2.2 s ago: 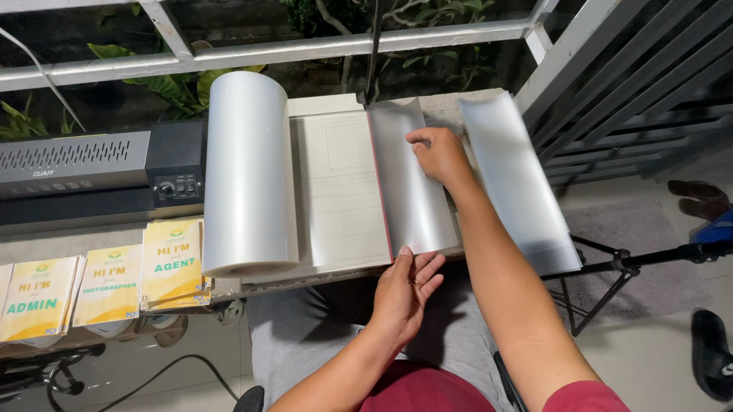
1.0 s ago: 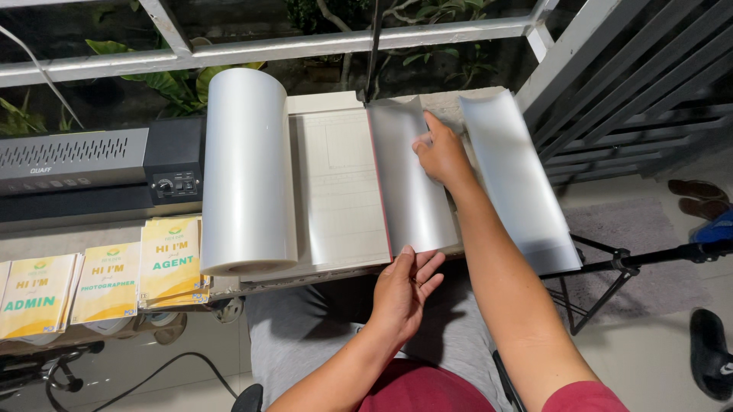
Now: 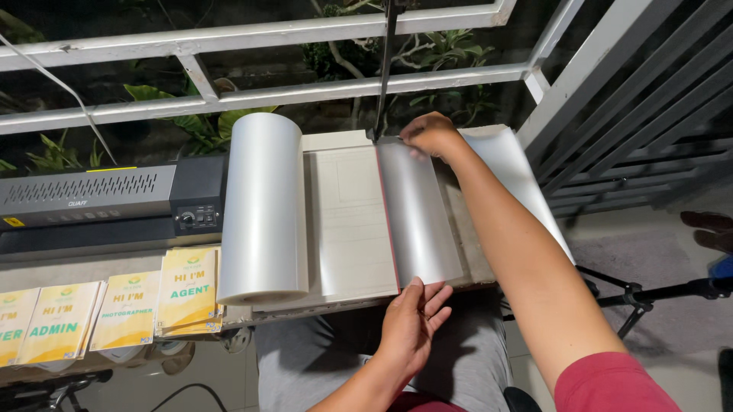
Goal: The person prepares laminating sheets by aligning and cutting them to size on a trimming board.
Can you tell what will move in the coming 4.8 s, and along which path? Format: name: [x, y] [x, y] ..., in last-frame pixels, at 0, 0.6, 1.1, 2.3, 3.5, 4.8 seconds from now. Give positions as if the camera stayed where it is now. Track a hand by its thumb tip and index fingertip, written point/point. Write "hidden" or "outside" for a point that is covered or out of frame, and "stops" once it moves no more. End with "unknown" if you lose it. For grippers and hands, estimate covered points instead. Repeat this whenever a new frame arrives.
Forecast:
left hand: [416, 280]/[433, 282] [418, 279]/[434, 281] [419, 279]/[432, 281] [420, 278]/[434, 279] [259, 274]/[217, 249] [267, 280]/[211, 249]
right hand: [406, 138]/[398, 139] [407, 137]/[403, 126] [420, 153]/[425, 139] [428, 178]/[433, 159] [429, 182]/[433, 163] [423, 183]/[426, 158]

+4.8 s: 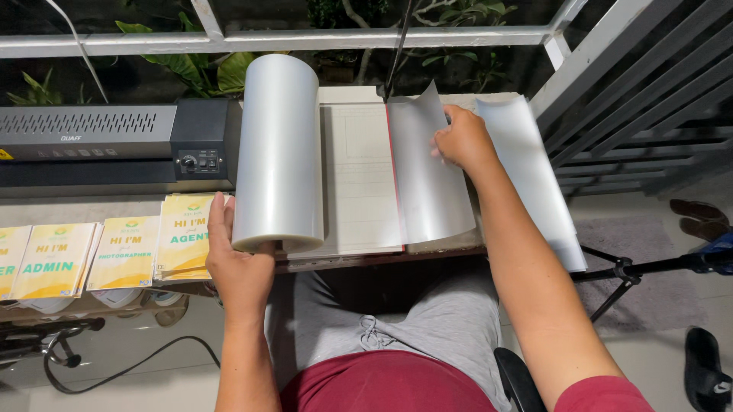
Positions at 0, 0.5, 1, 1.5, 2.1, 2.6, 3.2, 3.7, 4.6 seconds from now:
left hand: [270, 229]/[214, 193] [270, 245]/[218, 194] [261, 249]/[220, 195] [273, 248]/[206, 209] [270, 240]/[226, 202] [270, 240]/[226, 202] [270, 240]/[226, 202] [272, 240]/[227, 203] [271, 250]/[228, 201]

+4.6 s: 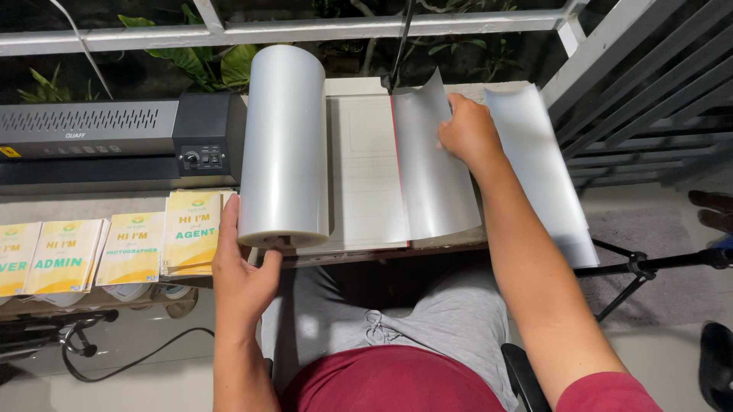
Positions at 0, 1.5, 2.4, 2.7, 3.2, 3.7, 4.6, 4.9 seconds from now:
black paper trimmer blade arm: [405, 30] [405, 30] [405, 30] [405, 30] outside [435, 121] [417, 193] [418, 187]
translucent laminating sheet: [435, 162] [438, 165] [469, 168] stops
left hand: [275, 246]/[231, 196] [395, 257]/[399, 225] [415, 257]/[400, 223] [404, 232]/[401, 221] [403, 232]/[402, 217] [402, 231]/[400, 215] [393, 170]/[393, 142] [395, 171]/[388, 145]
right hand: [443, 131]/[449, 106] [449, 132]/[456, 114] [480, 138]/[484, 125] [470, 65]/[471, 51] outside [503, 166]/[446, 177] [433, 275]/[444, 256] [426, 281]/[425, 240]

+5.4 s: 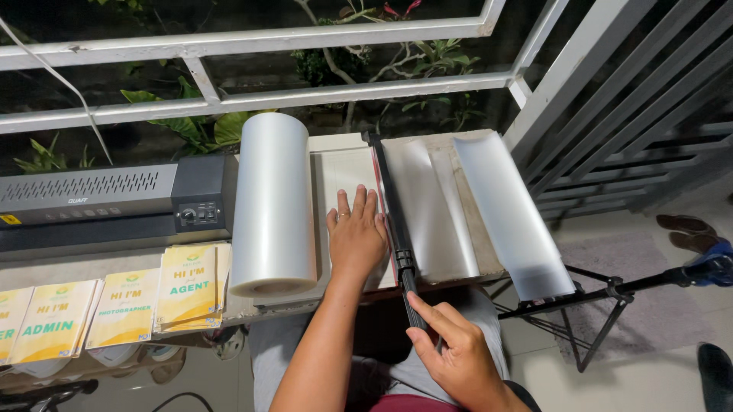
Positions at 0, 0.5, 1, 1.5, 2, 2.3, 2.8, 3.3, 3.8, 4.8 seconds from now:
black paper trimmer blade arm: [399, 235] [397, 244] [396, 245] [396, 245] [396, 245] [396, 245] [398, 243] [397, 109] [385, 83] [385, 83]
translucent laminating sheet: [423, 209] [423, 209] [423, 209] [425, 212] [505, 210] [502, 211] [511, 211] stops
left hand: [379, 216]/[372, 193] [379, 217]/[372, 193] [379, 218]/[372, 191] [378, 219]/[370, 194] [381, 225]/[368, 197] [383, 243]/[369, 213] [375, 265]/[369, 244] [375, 264]/[369, 247] [328, 308]/[333, 278] [264, 273]/[224, 256]
right hand: [412, 330]/[409, 294] [408, 341]/[409, 306] [446, 292]/[449, 265] [449, 239]/[450, 222] [543, 224]/[545, 218] [543, 234]/[543, 225] [394, 335]/[410, 272] [422, 119]/[441, 53] [368, 237]/[376, 203] [408, 214]/[403, 205]

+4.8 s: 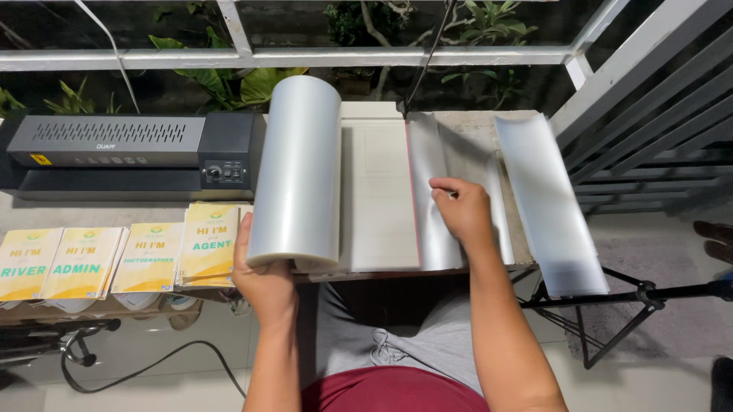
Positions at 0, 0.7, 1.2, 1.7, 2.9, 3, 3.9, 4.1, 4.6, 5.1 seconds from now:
roll of laminating film: [299, 172] [295, 167] [281, 162] [286, 161] [297, 162] stops
left hand: [286, 239]/[246, 218] [277, 237]/[243, 213] [256, 227]/[229, 210] [262, 223]/[236, 205] [282, 274]/[286, 207] [271, 266]/[265, 203] [278, 233]/[247, 200] [280, 234]/[248, 201] [285, 235]/[240, 210] [286, 234]/[245, 207]
right hand: [437, 193]/[432, 183] [447, 194]/[441, 185] [452, 188]/[446, 180] [388, 219]/[392, 188] [433, 192]/[434, 178] [447, 183]/[448, 165] [452, 173]/[464, 146] [459, 172]/[473, 148] [466, 175]/[482, 154] [435, 188]/[456, 142]

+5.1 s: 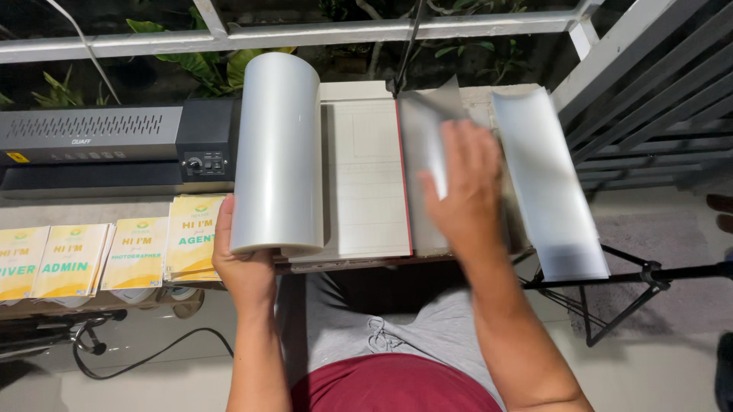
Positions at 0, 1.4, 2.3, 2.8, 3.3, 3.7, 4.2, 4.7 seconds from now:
translucent laminating sheet: hidden [517, 183] [535, 126] [466, 171] [462, 167] [462, 167] [460, 164] [454, 171]
left hand: [272, 225]/[227, 199] [446, 252]/[453, 223] [466, 285]/[462, 264] [420, 239]/[436, 226] [429, 244]/[436, 227] [430, 243]/[436, 226] [428, 241]/[435, 226] [425, 242]/[430, 227]
right hand: [424, 173]/[444, 123] [492, 213]/[497, 200] [538, 202]/[530, 180] [487, 198]/[485, 185] [480, 201]/[480, 182] [481, 201]/[482, 183] [479, 202]/[481, 183] [469, 172]/[467, 152]

